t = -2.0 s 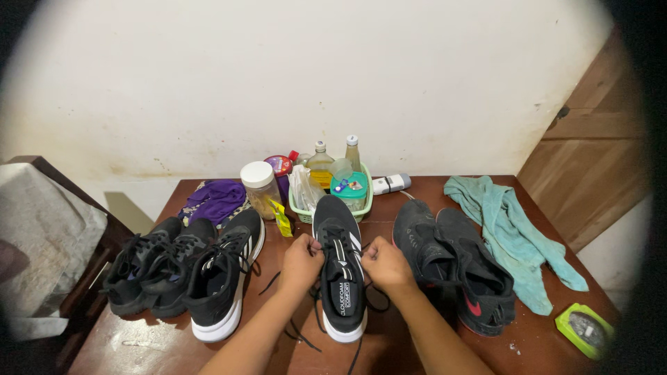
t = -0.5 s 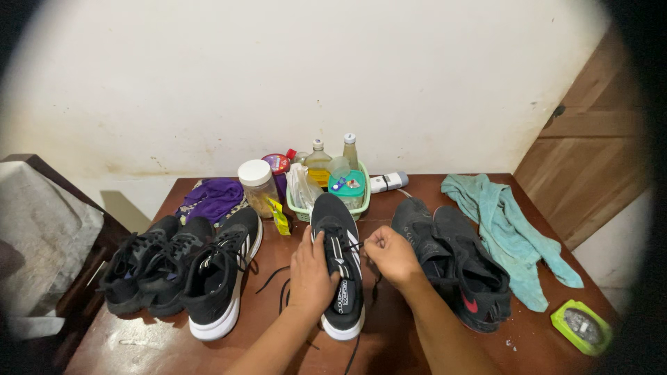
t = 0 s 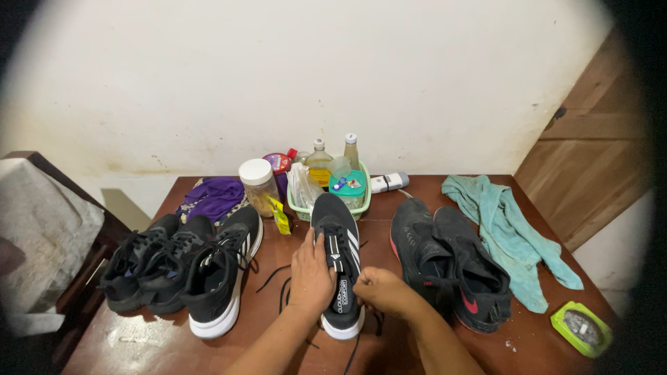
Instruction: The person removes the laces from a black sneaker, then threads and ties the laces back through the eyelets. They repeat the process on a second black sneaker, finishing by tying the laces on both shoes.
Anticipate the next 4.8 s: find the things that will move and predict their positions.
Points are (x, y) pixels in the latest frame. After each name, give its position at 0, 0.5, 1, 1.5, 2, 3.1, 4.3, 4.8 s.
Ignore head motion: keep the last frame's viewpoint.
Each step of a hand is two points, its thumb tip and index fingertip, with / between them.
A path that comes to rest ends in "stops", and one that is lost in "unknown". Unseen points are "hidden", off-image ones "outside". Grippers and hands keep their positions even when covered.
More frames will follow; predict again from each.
black shoelace: (344, 255) (346, 255) (345, 255) (349, 255) (338, 242) (348, 246) (342, 255) (347, 252)
left hand: (334, 272)/(319, 234) (325, 267)/(324, 237) (327, 266)/(325, 237) (354, 270)/(355, 243) (307, 241)/(307, 235) (338, 260)/(339, 230) (339, 261)/(336, 260) (342, 261)/(339, 261)
right hand: (357, 289)/(359, 291) (371, 264)/(372, 268) (369, 263)/(368, 274) (368, 259)/(365, 267) (384, 246)/(378, 257) (382, 245)/(378, 251) (351, 260)/(357, 255) (358, 256)/(359, 258)

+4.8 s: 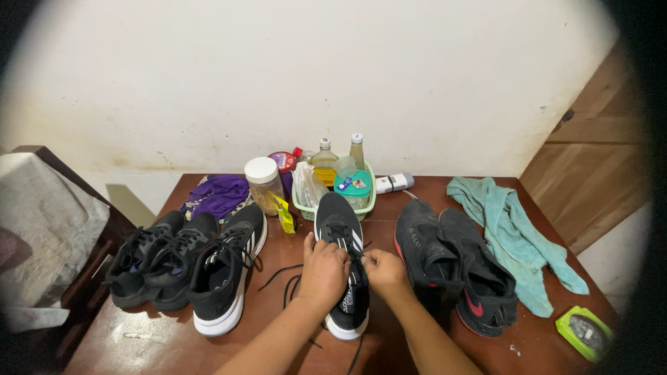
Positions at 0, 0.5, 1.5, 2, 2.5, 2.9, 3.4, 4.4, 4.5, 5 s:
left hand: (347, 263)/(345, 263) (350, 262)/(348, 264) (354, 259)/(350, 260) (359, 280)/(349, 244) (341, 274)/(333, 232) (340, 276)/(322, 230) (338, 274)/(320, 230) (341, 276)/(312, 230) stops
right hand: (364, 259)/(364, 260) (362, 260)/(363, 260) (362, 256)/(359, 256) (361, 256)/(361, 257) (365, 255)/(365, 256) (403, 235)/(403, 235) (378, 244)/(378, 237) (392, 250)/(397, 248) (373, 255)/(375, 245) (368, 254)/(371, 256)

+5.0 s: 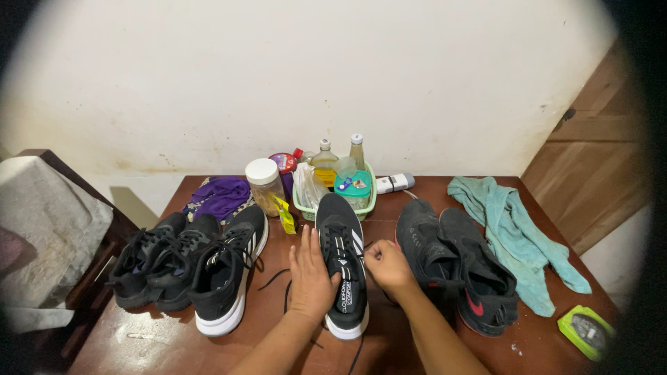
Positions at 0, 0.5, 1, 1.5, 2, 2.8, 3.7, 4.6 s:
black shoelace: (351, 253) (353, 254) (352, 254) (349, 255) (351, 257) (330, 255) (344, 242) (344, 242)
left hand: (341, 275)/(311, 231) (340, 277)/(311, 231) (340, 276)/(311, 231) (341, 277)/(311, 231) (341, 277)/(310, 231) (315, 263)/(309, 273) (328, 274)/(320, 245) (337, 273)/(330, 235)
right hand: (368, 255)/(371, 256) (397, 240)/(401, 243) (422, 231)/(422, 238) (357, 258)/(362, 258) (358, 265)/(361, 253) (349, 269)/(357, 248) (351, 273)/(355, 246) (345, 266)/(344, 257)

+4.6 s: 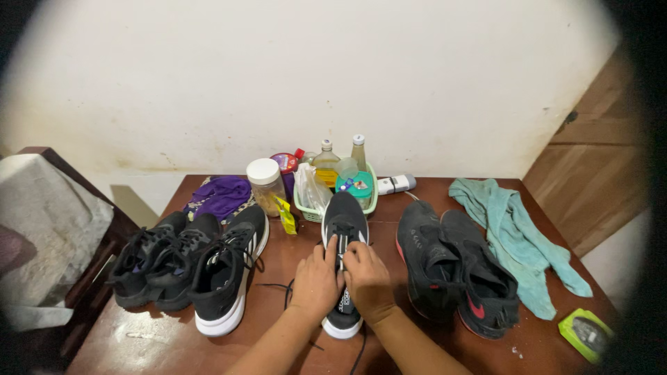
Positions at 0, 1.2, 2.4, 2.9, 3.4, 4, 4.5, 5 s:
black shoelace: (344, 240) (344, 240) (344, 240) (344, 240) (344, 240) (344, 240) (344, 240) (348, 261)
left hand: (338, 274)/(332, 235) (338, 274)/(342, 261) (343, 275)/(327, 252) (342, 276)/(326, 254) (344, 276)/(327, 253) (344, 275)/(327, 255) (344, 274)/(327, 261) (335, 277)/(325, 271)
right hand: (347, 267)/(346, 259) (359, 273)/(354, 259) (358, 276)/(365, 248) (357, 277)/(364, 248) (358, 276)/(365, 247) (357, 277)/(364, 249) (355, 278)/(365, 248) (363, 276)/(364, 268)

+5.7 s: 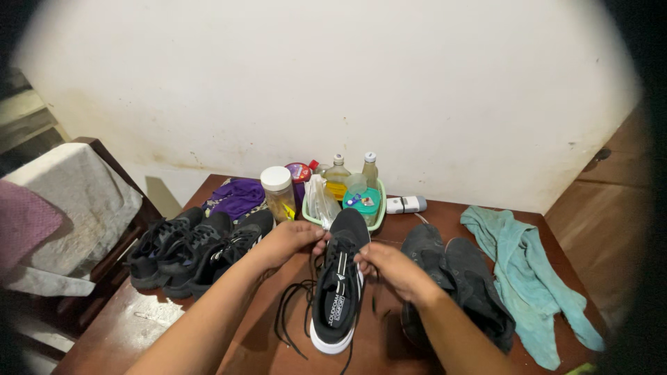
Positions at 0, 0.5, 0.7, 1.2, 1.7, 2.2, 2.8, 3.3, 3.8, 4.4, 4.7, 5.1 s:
black shoelace: (340, 254) (350, 224) (353, 216) (343, 222) (336, 235) (338, 251) (346, 255) (347, 253) (343, 252) (337, 253) (338, 266) (339, 270)
left hand: (320, 232)/(327, 240) (344, 204)/(349, 208) (354, 206)/(361, 205) (356, 199)/(351, 203) (303, 196)/(315, 204) (322, 256)/(327, 251) (342, 264)/(338, 262) (341, 266)/(335, 262) (336, 254)/(341, 245) (291, 230)/(301, 228) (266, 234)/(275, 229) (283, 230)/(292, 218)
right hand: (366, 251)/(359, 262) (371, 201)/(362, 210) (366, 189)/(363, 200) (346, 235)/(349, 229) (349, 223)/(338, 230) (343, 224)/(334, 237) (352, 225)/(344, 238) (354, 223)/(345, 236) (352, 228)/(342, 238) (399, 220)/(392, 234) (400, 237)/(393, 252) (389, 244)/(386, 261)

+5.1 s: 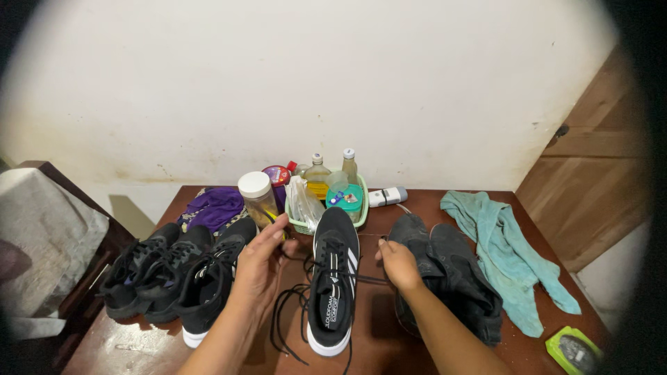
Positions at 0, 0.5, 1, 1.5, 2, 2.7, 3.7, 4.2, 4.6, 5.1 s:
black shoelace: (336, 272) (333, 259) (333, 259) (336, 261) (334, 261) (329, 268) (331, 254) (335, 252) (331, 253) (337, 254)
left hand: (276, 238)/(284, 225) (318, 299)/(319, 249) (328, 286)/(324, 251) (330, 286)/(317, 251) (330, 287)/(312, 250) (309, 271)/(308, 270) (322, 247)/(328, 247) (323, 238)/(331, 239) (315, 237)/(323, 237) (334, 259)/(336, 242)
right hand: (382, 240)/(381, 257) (349, 297)/(351, 248) (341, 296)/(348, 262) (356, 279)/(356, 277) (349, 277)/(351, 278) (347, 278)/(348, 279) (355, 250)/(346, 250) (361, 240)/(353, 244) (355, 250)/(345, 245) (344, 255)/(346, 247)

